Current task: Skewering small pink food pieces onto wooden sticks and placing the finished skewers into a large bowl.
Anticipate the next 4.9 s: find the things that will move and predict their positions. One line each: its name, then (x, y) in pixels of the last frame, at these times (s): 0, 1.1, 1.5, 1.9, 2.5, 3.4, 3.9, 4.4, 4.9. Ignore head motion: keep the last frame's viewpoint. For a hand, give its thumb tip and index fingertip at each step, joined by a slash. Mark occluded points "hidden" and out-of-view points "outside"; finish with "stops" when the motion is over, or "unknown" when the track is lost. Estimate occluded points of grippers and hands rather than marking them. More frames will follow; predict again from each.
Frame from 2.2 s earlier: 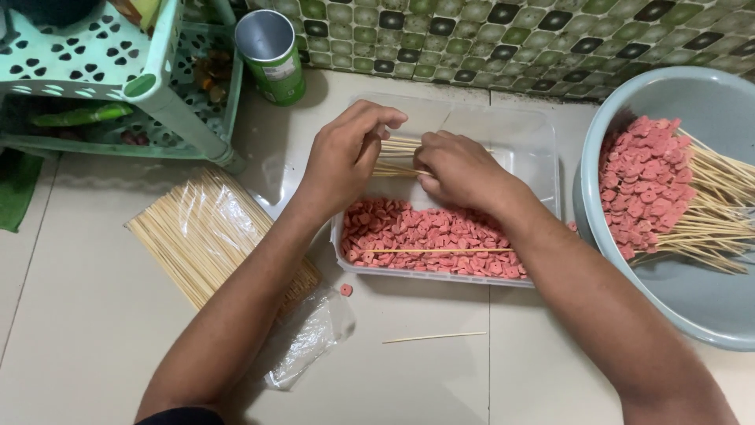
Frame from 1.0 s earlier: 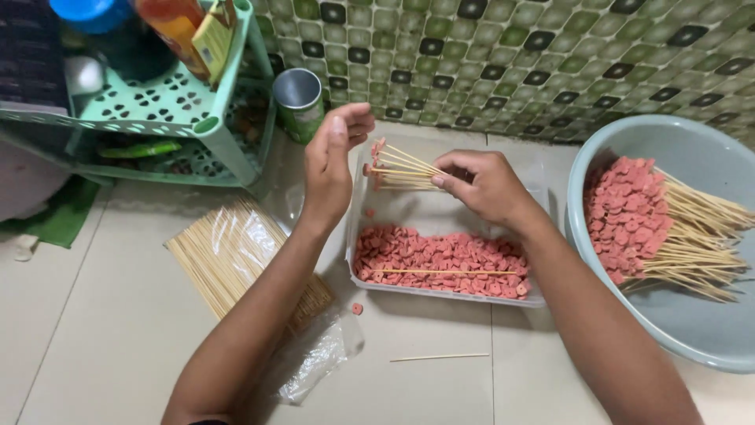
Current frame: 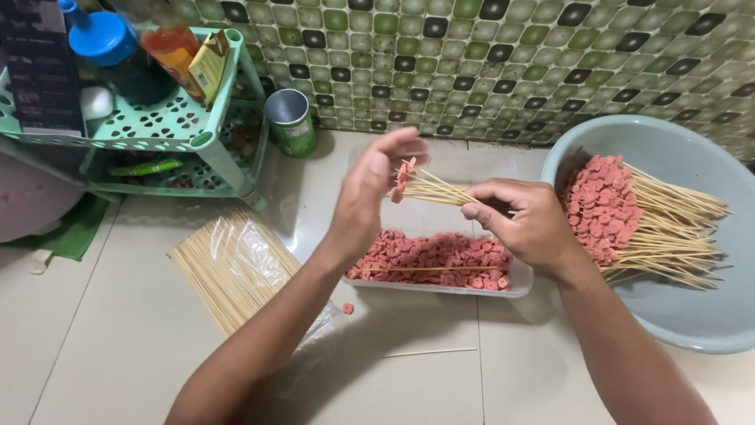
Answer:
bunch of skewers with pink pieces: (436, 188) (466, 191) (523, 203) (655, 250) (698, 173) (673, 178) (675, 184) (675, 184) hidden
left hand: (376, 159)/(412, 132) (436, 189)/(457, 152) (486, 199)/(506, 149) (639, 209)/(682, 171) (683, 140)/(681, 123) (656, 159)/(640, 164) (658, 160)/(644, 162) (674, 163)/(666, 155) (594, 194)/(597, 165)
right hand: (467, 205)/(458, 201) (491, 211)/(486, 211) (546, 233)/(542, 229) (681, 264)/(673, 254) (728, 193)/(716, 189) (685, 190)/(671, 178) (681, 192)/(674, 174) (720, 196)/(718, 172) (665, 200)/(672, 171)

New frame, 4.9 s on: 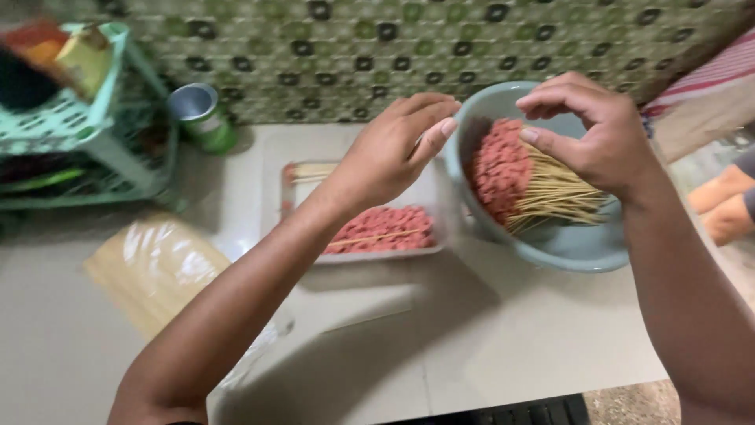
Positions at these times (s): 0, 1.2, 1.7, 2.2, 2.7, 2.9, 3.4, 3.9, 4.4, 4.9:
bunch of skewers with pink pieces: (314, 172) (347, 174) (341, 179) (341, 183) (335, 179) (331, 176) (325, 163) (365, 162) (517, 188) (591, 165)
left hand: (451, 126)/(462, 108) (311, 144)/(318, 134) (310, 142)/(319, 136) (307, 140)/(319, 134) (296, 130)/(312, 121) (291, 125)/(307, 114) (274, 116)/(292, 101) (307, 111)/(338, 89) (524, 138)/(553, 125) (586, 167)/(583, 119)
right hand: (520, 131)/(521, 105) (349, 174)/(352, 171) (345, 177)/(354, 174) (342, 188)/(351, 183) (346, 188)/(346, 182) (339, 179)/(339, 172) (331, 167)/(326, 164) (386, 175)/(382, 170) (551, 207)/(541, 196) (629, 181)/(623, 181)

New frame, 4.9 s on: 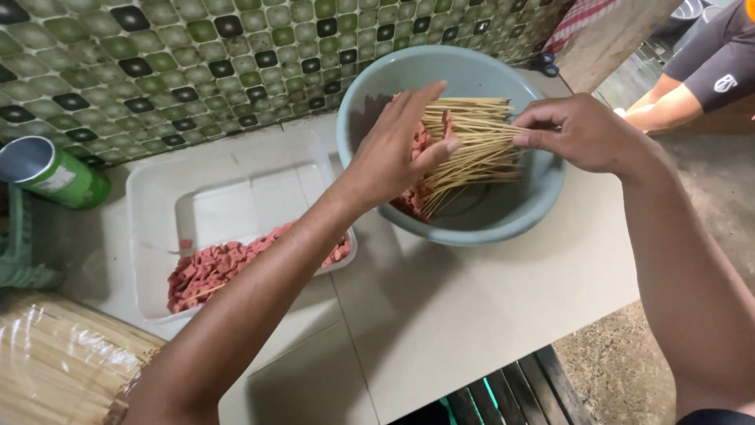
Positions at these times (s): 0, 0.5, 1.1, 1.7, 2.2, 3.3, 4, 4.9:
bunch of skewers with pink pieces: (481, 128) (452, 111) (446, 113) (450, 113) (450, 113) (450, 113) hidden hidden
plastic bag of wooden skewers: (65, 360) (65, 360) (65, 360) (65, 360) (65, 360) (65, 360) (65, 360) (103, 339)
left hand: (457, 140)/(445, 87) (433, 152)/(428, 101) (431, 154)/(425, 111) (434, 154)/(427, 110) (433, 154)/(427, 112) (417, 155)/(409, 100) (166, 305)/(104, 256) (145, 398)/(131, 381)
right hand: (514, 140)/(512, 139) (482, 123)/(480, 123) (469, 132)/(468, 130) (474, 129)/(473, 116) (480, 132)/(479, 120) (476, 124)/(473, 109) (175, 278)/(155, 259) (124, 409)/(114, 406)

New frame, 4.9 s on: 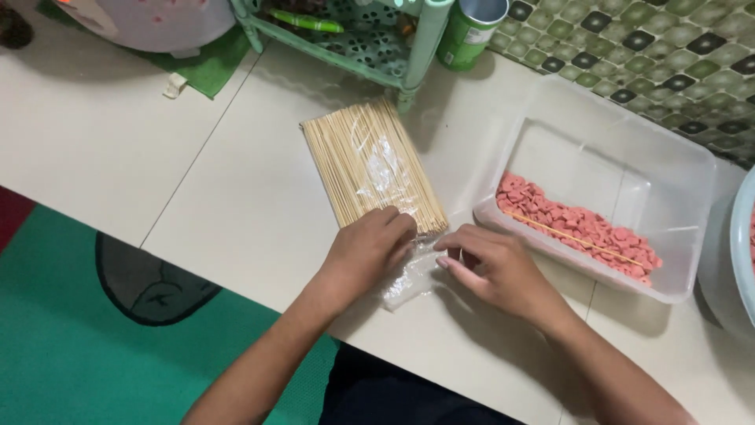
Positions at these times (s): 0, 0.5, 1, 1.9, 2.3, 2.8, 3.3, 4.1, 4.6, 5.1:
plastic bag of wooden skewers: (375, 175) (371, 170) (367, 159) (371, 172) stops
bunch of bare wooden skewers: hidden hidden hidden hidden hidden (369, 190) (364, 187) (368, 191) (366, 190) (390, 213)
left hand: (409, 252)/(409, 231) (418, 219)/(419, 210) (411, 210)/(409, 180) (386, 240)/(368, 178) (382, 243)/(368, 180) (388, 237)/(367, 177) (384, 234)/(366, 175) (383, 249)/(368, 179) (387, 246)/(365, 176) (391, 241)/(363, 175)
right hand: (441, 260)/(436, 251) (431, 248)/(422, 230) (421, 227)/(418, 208) (378, 232)/(398, 230) (374, 232)/(400, 238) (381, 230)/(400, 236) (375, 227)/(397, 239) (382, 238)/(404, 249) (387, 231)/(399, 254) (424, 269)/(434, 289)

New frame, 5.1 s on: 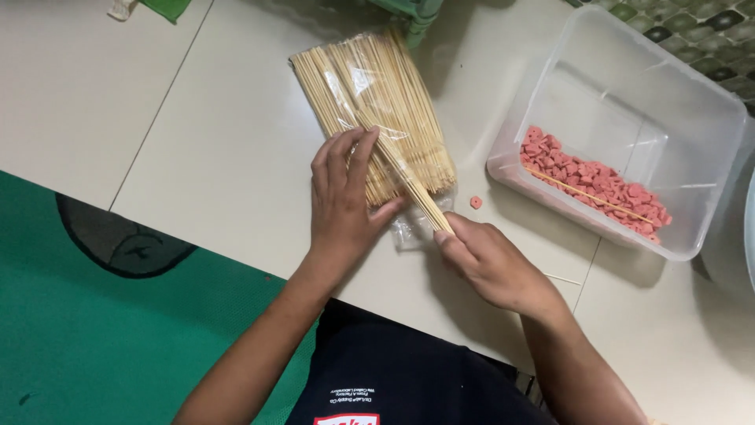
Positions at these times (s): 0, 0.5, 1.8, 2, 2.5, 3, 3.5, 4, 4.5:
bunch of bare wooden skewers: (403, 171) (481, 246) outside outside outside outside outside outside outside
single wooden skewer: hidden hidden hidden hidden hidden hidden outside outside (752, 137)
left hand: (401, 201)/(374, 127) (406, 211)/(381, 138) outside outside outside outside outside outside outside
right hand: (441, 233)/(450, 254) (528, 297)/(550, 325) (708, 212)/(666, 236) outside outside outside outside outside (706, 191)/(696, 185)

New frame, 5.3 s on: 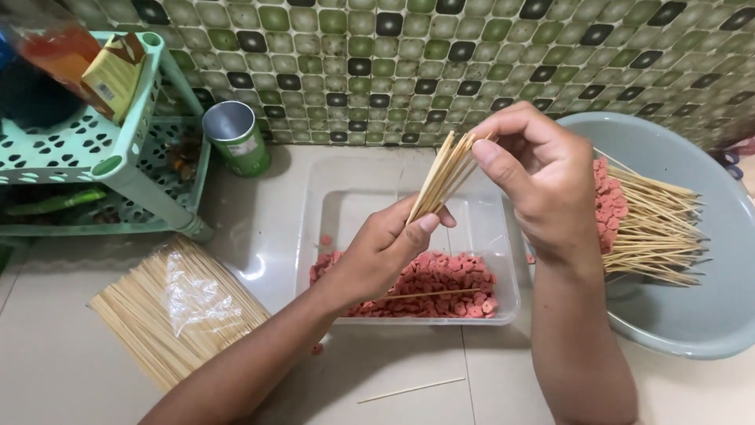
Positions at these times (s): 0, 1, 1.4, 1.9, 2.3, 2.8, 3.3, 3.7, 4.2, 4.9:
bunch of bare wooden skewers: (433, 191) (441, 195) (449, 210) (412, 180) (415, 171) (432, 198) (434, 188) (436, 189) (427, 179) (419, 170)
single wooden skewer: hidden (464, 176) (554, 164) (484, 204) hidden hidden hidden hidden hidden hidden
single wooden skewer: hidden hidden hidden hidden hidden hidden hidden (453, 176) (469, 176) (413, 230)
left hand: (432, 218)/(450, 226) (438, 221)/(453, 228) (444, 232)/(458, 241) (416, 202)/(438, 217) (418, 203)/(421, 227) (425, 229)/(426, 233) (423, 216)/(421, 231) (429, 219)/(425, 227) (419, 205)/(416, 234) (400, 202)/(427, 227)
right hand: (475, 142)/(473, 137) (501, 141)/(496, 133) (662, 110)/(670, 111) (444, 356)/(442, 356) (403, 311)/(390, 301) (448, 182)/(481, 140) (467, 164)/(483, 154) (465, 155)/(473, 153) (507, 135)/(518, 133) (402, 299)/(392, 301)

